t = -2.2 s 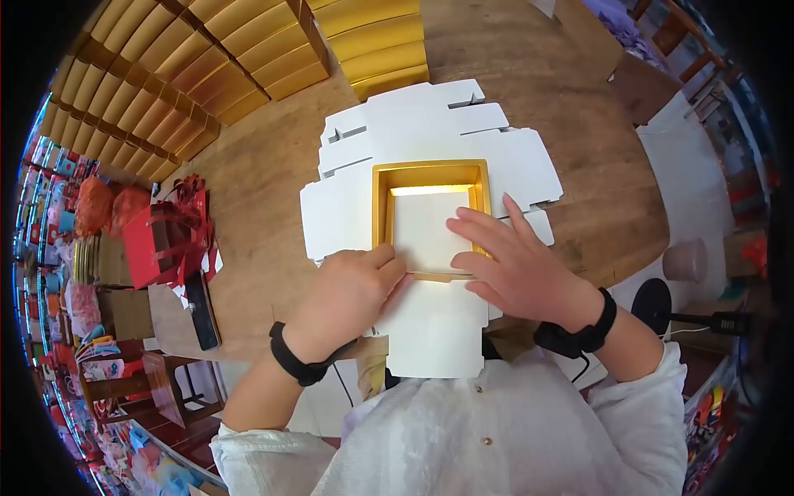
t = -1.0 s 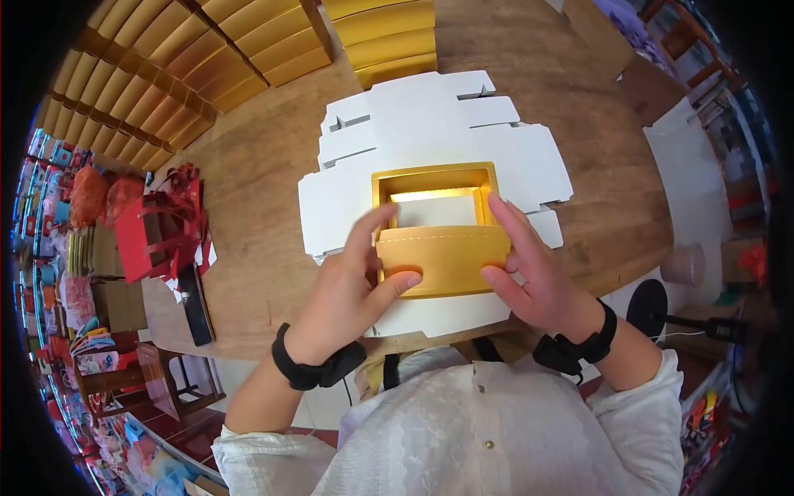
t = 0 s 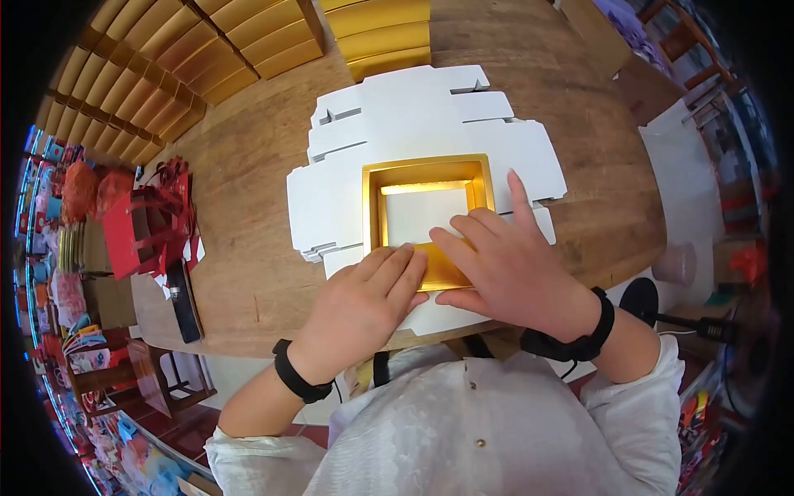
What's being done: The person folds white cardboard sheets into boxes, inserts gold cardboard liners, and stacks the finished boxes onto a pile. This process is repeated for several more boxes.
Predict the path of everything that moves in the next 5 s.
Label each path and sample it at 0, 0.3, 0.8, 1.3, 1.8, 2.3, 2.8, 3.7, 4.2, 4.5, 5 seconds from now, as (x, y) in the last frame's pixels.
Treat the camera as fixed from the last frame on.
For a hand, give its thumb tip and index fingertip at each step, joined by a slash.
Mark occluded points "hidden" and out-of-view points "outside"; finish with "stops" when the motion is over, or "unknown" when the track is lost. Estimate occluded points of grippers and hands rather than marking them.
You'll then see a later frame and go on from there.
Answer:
gold cardboard box with white inside: (429, 223) (430, 223) (429, 224) (431, 221) (435, 228) hidden outside hidden hidden hidden hidden
white and gold foldable cardboard box: (422, 145) (422, 145) (422, 145) (422, 145) (422, 145) (422, 145) (422, 145) (426, 193) (431, 199) (431, 199) (436, 194)
left hand: (421, 297)/(420, 261) (415, 297)/(419, 252) (422, 294)/(407, 279) (440, 303)/(402, 282) (407, 294)/(375, 213) unknown
right hand: (448, 296)/(443, 240) (433, 292)/(439, 237) (453, 291)/(478, 284) (456, 278)/(471, 286) (490, 292)/(497, 213) unknown

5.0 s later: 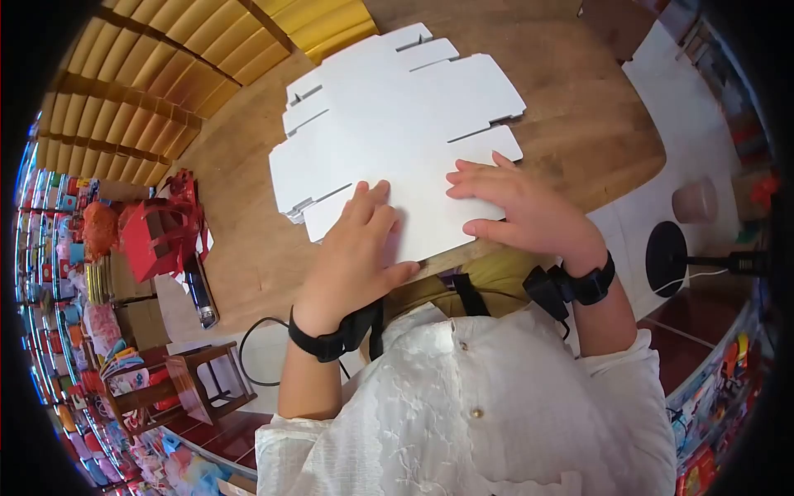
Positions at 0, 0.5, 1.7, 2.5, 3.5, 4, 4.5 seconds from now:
white and gold foldable cardboard box: (397, 139) (389, 135) (378, 120) (381, 116) (360, 61) (371, 122) (351, 133)
left hand: (407, 265)/(392, 224) (400, 259)/(390, 209) (379, 210)/(378, 176) (369, 217)/(378, 187) (294, 120)/(300, 96) (269, 95)/(265, 57) (372, 226)/(375, 201)
right hand: (471, 232)/(453, 198) (466, 242)/(443, 192) (439, 148)/(435, 127) (450, 185)/(441, 171) (453, 186)/(431, 183) (497, 103)/(484, 101) (437, 261)/(390, 220)

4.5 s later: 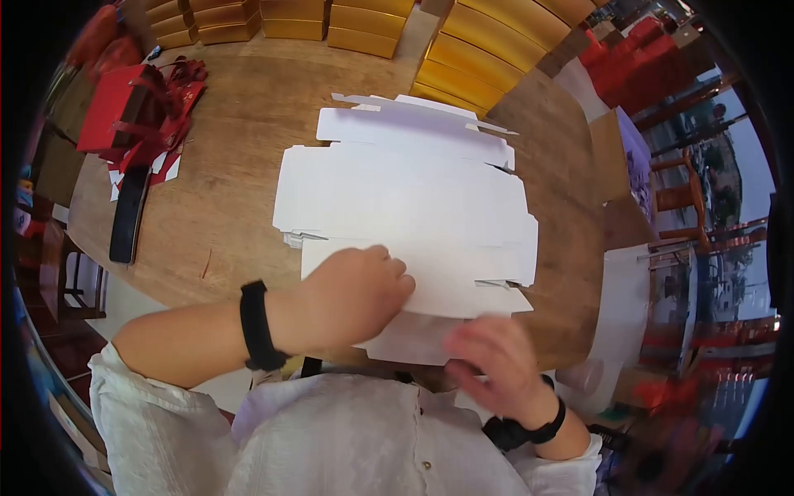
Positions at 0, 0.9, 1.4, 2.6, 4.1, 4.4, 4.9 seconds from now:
white and gold foldable cardboard box: (403, 205) (404, 192) (419, 199) (420, 213) (466, 201) (543, 200) (447, 266)
left hand: (375, 311)/(390, 290) (395, 267)/(406, 237) (366, 287)/(385, 269) (374, 297)/(399, 272) (418, 245)/(440, 229) (447, 243)/(477, 234) (333, 263)/(379, 240)
right hand: (440, 390)/(432, 350) (454, 254)/(469, 251) (464, 292)/(460, 278) (456, 302)/(455, 289) (449, 260)/(445, 241) (463, 336)/(458, 316) (485, 332)/(493, 303)

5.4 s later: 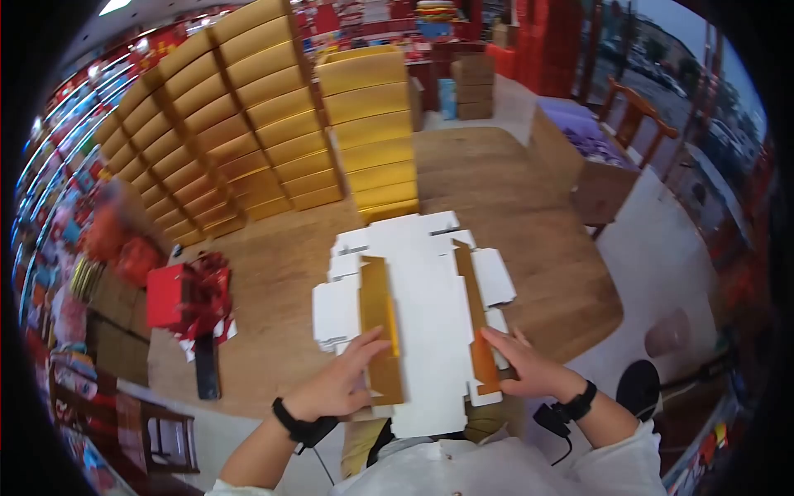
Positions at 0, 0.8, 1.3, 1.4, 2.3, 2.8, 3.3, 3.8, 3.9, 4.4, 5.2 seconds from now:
white and gold foldable cardboard box: (428, 329) (422, 334) (410, 330) (403, 328) (393, 320) (395, 320) (398, 320) (397, 321) (392, 319) (391, 310) (394, 311)
left hand: (364, 391)/(388, 343) (380, 380)/(405, 350) (383, 362)/(391, 355) (381, 362)/(383, 356) (364, 353)/(370, 341) (377, 349)/(371, 348) (393, 359)/(381, 356) (383, 361)/(378, 358) (367, 361)/(378, 354) (376, 356)/(374, 328) (397, 369)/(378, 362)
right hand: (498, 382)/(483, 330) (486, 354)/(474, 343) (437, 353)/(441, 354) (428, 350)/(433, 354) (427, 340)/(431, 345) (441, 343)/(442, 340) (446, 370)/(444, 366) (440, 363)/(438, 360) (437, 360)/(438, 358) (430, 344)/(417, 305) (421, 365)/(431, 357)

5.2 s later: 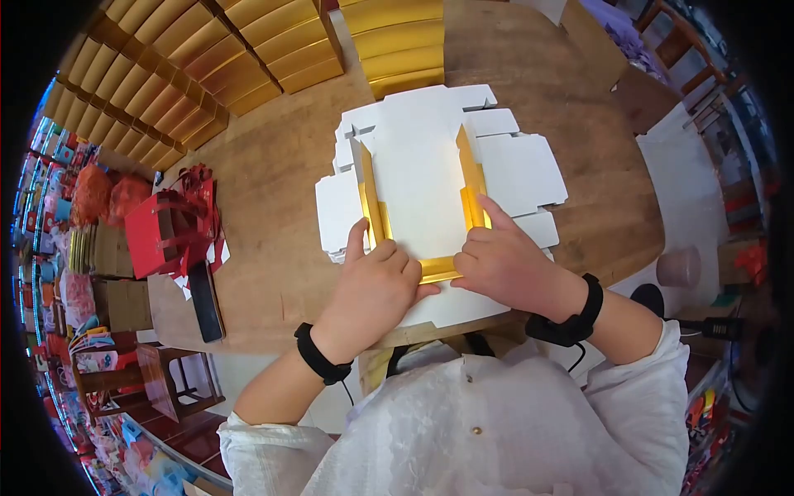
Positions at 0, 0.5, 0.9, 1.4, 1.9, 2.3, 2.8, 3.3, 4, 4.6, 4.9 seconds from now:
white and gold foldable cardboard box: (424, 211) (418, 191) (425, 194) (465, 198) (453, 209) (449, 223) (457, 224) stops
left hand: (431, 288)/(407, 279) (433, 296)/(405, 280) (408, 295)/(391, 282) (381, 261)/(397, 220) (403, 274)/(417, 249) (413, 244)/(412, 242) (417, 255)/(417, 249) (421, 265)/(422, 259) (419, 264)/(419, 257) (421, 268)/(420, 259) (423, 270)/(430, 258)
right hand: (460, 283)/(475, 274) (453, 281)/(466, 277) (480, 248)/(479, 240) (444, 304)/(424, 256) (503, 249)/(487, 230) (483, 258)/(489, 256) (471, 259)/(480, 257) (478, 265)/(478, 258) (469, 263)/(482, 246) (468, 269)/(483, 257) (468, 266)/(480, 259)

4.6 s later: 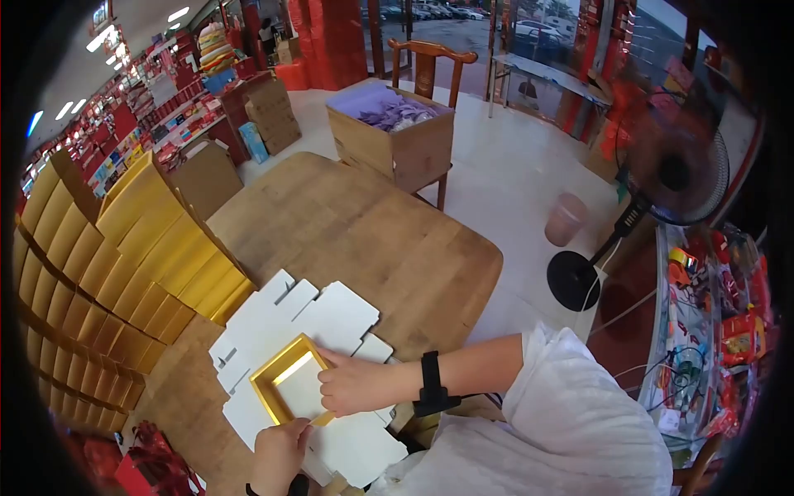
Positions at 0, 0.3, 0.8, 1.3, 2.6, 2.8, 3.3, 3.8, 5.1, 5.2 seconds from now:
white and gold foldable cardboard box: (304, 392) (306, 391) (302, 395) (295, 404) (287, 406) (288, 403) (294, 399) (294, 400) (109, 168) (103, 172)
left hand: (308, 432)/(304, 427) (307, 434)/(308, 424) (312, 435)/(305, 433) (315, 439)/(308, 442) (312, 440)/(295, 421) (313, 438)/(300, 424) (322, 437)/(307, 437) (328, 442)/(312, 433) (102, 216)/(80, 197) (102, 226)/(72, 204)
right hand: (340, 413)/(344, 400) (339, 412)/(343, 402) (348, 407)/(346, 403) (374, 420)/(348, 416) (331, 400)/(304, 378) (344, 422)/(330, 404) (346, 423)/(345, 411) (346, 421)/(344, 414) (161, 156)/(152, 130) (167, 156)/(161, 131)

